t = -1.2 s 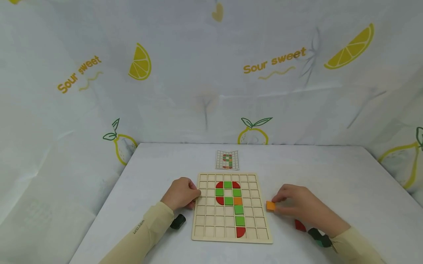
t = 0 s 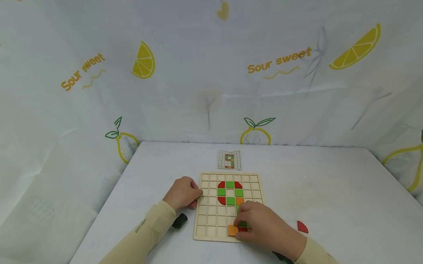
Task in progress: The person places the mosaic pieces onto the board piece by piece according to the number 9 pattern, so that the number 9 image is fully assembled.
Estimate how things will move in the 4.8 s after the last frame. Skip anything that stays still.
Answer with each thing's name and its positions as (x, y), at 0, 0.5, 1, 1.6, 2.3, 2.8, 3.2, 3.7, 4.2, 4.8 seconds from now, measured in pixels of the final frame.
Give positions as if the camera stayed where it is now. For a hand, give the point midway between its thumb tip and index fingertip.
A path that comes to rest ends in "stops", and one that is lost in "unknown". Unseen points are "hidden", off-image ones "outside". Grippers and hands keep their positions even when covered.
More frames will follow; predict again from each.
red quarter-circle mosaic tile: (302, 227) (302, 227) (302, 227) (302, 227) (305, 227) (312, 231) (309, 227) (307, 226) (271, 215) (235, 218)
right hand: (240, 237) (240, 237) (243, 233) (288, 232) (305, 234) (320, 239) (312, 233) (314, 233) (278, 222) (241, 225)

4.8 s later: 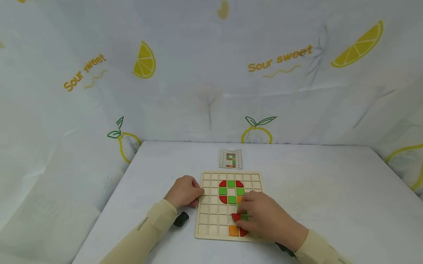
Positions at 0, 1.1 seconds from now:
red quarter-circle mosaic tile: (236, 217) (223, 228)
right hand: (243, 224) (229, 233)

